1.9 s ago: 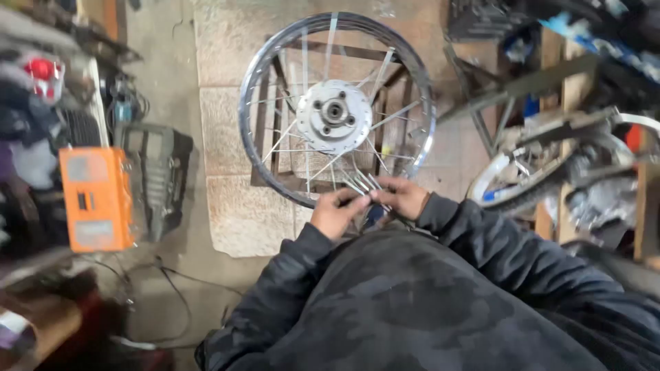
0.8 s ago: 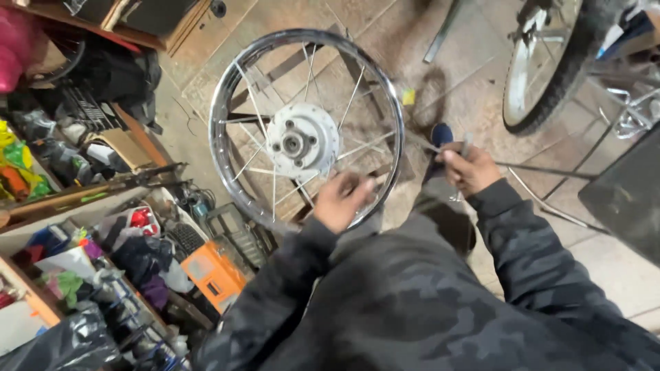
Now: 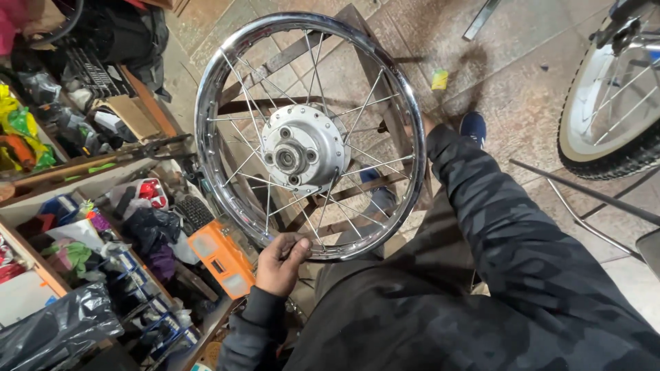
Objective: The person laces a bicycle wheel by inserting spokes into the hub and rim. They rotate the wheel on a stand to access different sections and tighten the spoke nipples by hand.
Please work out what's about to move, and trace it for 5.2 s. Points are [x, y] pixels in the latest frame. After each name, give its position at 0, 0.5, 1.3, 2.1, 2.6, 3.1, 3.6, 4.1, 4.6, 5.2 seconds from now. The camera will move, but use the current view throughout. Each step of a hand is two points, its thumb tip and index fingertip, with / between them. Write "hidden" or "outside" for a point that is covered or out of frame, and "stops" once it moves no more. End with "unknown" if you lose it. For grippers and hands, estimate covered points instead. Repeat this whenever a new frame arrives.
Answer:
chrome spoked wheel with silver hub: [306, 142] [307, 145] [316, 149] [316, 149] [316, 149] [316, 149] [316, 149] [322, 149] stops
bunch of silver spokes: hidden hidden hidden [443, 190] [422, 210] [481, 162] [376, 111] [370, 105] [356, 86] [384, 121]
single silver spoke: hidden hidden hidden hidden [382, 181] [466, 135] [398, 124] [342, 115] [329, 90] [288, 83]
left hand: [307, 243]/[307, 242] [301, 242]/[300, 241] [318, 166]/[309, 159] [395, 197]/[384, 176] [390, 195]/[386, 191] [384, 195]/[381, 187] [319, 218]/[319, 218] [311, 220]/[309, 221] [316, 120]/[315, 109] [310, 117]/[303, 104]
right hand: [395, 125]/[399, 121] [371, 125]/[376, 124] [386, 141]/[384, 133] [435, 178]/[418, 191] [411, 205]/[399, 237] [477, 138]/[469, 149] [369, 118]/[361, 119] [363, 114]/[354, 115] [330, 80]/[338, 91] [419, 103]/[414, 110]

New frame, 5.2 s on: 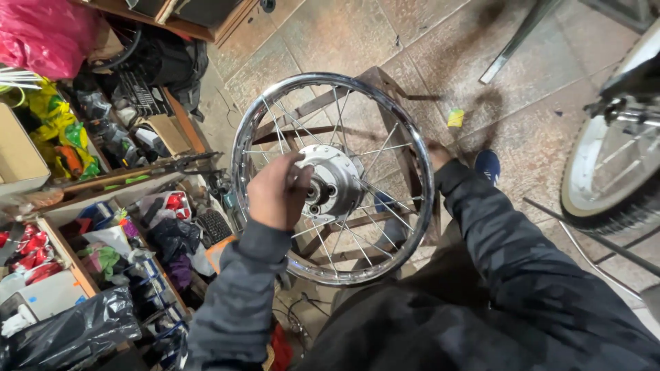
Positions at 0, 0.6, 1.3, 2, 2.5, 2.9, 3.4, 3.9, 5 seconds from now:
chrome spoked wheel with silver hub: [330, 180] [330, 180] [330, 180] [313, 193] [307, 191] [288, 191] [278, 202] [292, 223] [312, 182]
bunch of silver spokes: [381, 170] [413, 224] [371, 171] [348, 142] [337, 143] [318, 144] [345, 156] [442, 200] [600, 281]
single silver spoke: hidden hidden hidden [333, 156] [323, 156] [298, 156] [271, 180] hidden hidden
left hand: [310, 168]/[304, 158] [418, 239]/[416, 219] [293, 248]/[292, 238] [269, 267]/[267, 258] [270, 270]/[268, 263] [271, 199]/[259, 183] [257, 201]/[252, 198] [298, 133]/[292, 125] [262, 226]/[260, 220]
right hand: [421, 143]/[416, 149] [426, 231]/[408, 213] [429, 166]/[425, 174] [338, 144]/[332, 148] [324, 145]/[323, 149] [302, 154]/[303, 154] [339, 145]/[339, 149] [430, 191]/[428, 192] [597, 284]/[603, 277]

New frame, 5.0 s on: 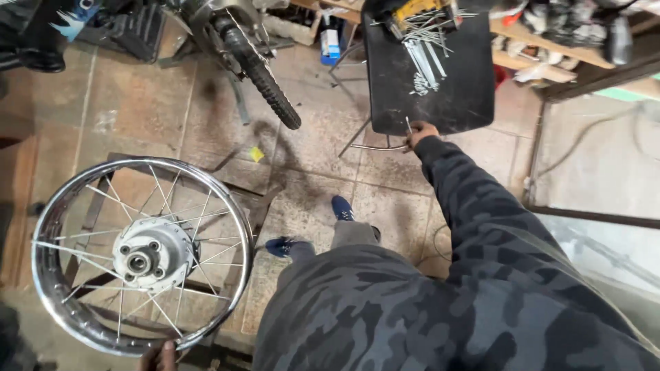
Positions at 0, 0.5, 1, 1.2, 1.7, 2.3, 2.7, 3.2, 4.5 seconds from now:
chrome spoked wheel with silver hub: [146, 255] [124, 266] [124, 266] [124, 266] [157, 263] [108, 281] [121, 278] [128, 274] [114, 330]
left hand: [166, 342]/[164, 341] outside outside outside [99, 291]/[89, 294] [105, 294]/[88, 286] [194, 289]/[150, 254] [187, 294]/[158, 255] [127, 312]/[121, 302]
right hand: [411, 133]/[410, 127] [423, 80]/[414, 69] unknown

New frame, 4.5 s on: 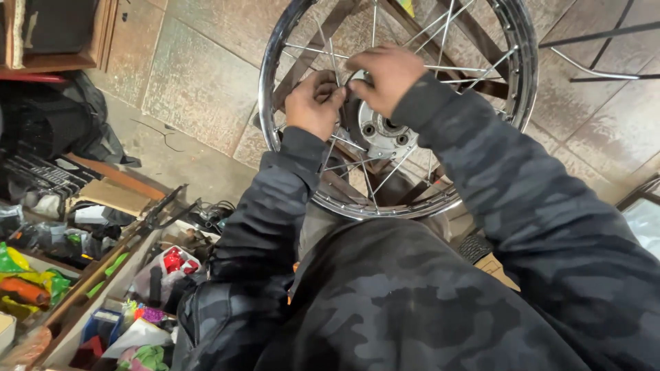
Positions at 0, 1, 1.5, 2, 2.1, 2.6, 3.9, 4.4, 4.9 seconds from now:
chrome spoked wheel with silver hub: [394, 98] [406, 92] [374, 87] [312, 80] [310, 89] [384, 82] [485, 29] [545, 48] [545, 48]
rusty metal frame stand: [392, 103] [392, 103] [392, 103] [392, 103] [392, 103] [404, 76] [471, 42] [525, 51] [525, 51]
left hand: [341, 95]/[335, 80] [325, 93]/[316, 85] [317, 88]/[304, 86] [240, 109]/[224, 117] [249, 106]/[218, 101] [292, 107]/[289, 113] [397, 1]/outside [440, 72]/[426, 54] [547, 73]/[548, 59]
right hand: [361, 80]/[358, 63] [355, 66]/[363, 44] [650, 48]/outside outside/[642, 27] [575, 52]/[560, 33] [532, 75]/[529, 40] outside outside unknown

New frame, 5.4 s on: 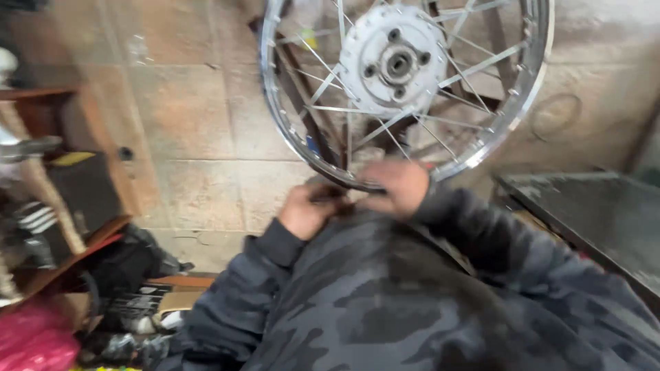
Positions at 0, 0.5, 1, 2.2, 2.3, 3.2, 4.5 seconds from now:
chrome spoked wheel with silver hub: [400, 57] [382, 73] [372, 73] [338, 71] [341, 63] [332, 81] [354, 59]
small silver spoke nipple: hidden [286, 223] [288, 244] hidden hidden [324, 265] [320, 231]
left hand: [346, 203]/[341, 197] [294, 225]/[287, 221] [292, 244]/[288, 236] [386, 217]/[384, 196] [361, 241]/[361, 220] [327, 266]/[323, 253] [321, 228]/[318, 227]
right hand: [360, 198]/[358, 177] [354, 182]/[361, 174] [366, 188]/[369, 182] [349, 168]/[349, 159] [347, 166]/[345, 158] [369, 137]/[347, 121] [340, 196]/[345, 186]

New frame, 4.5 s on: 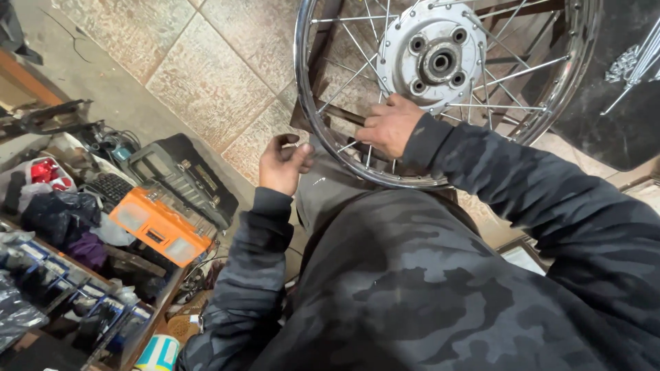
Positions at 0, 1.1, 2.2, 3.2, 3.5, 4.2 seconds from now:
chrome spoked wheel with silver hub: [437, 57] [444, 46] [450, 42] stops
small silver spoke nipple: [299, 145] [315, 148] [331, 153] [332, 151] [332, 146] hidden
left hand: [307, 144]/[297, 140] [318, 148]/[319, 146] [342, 147]/[327, 146] [340, 151]/[332, 148] [339, 142]/[322, 142] [342, 143]/[329, 138]

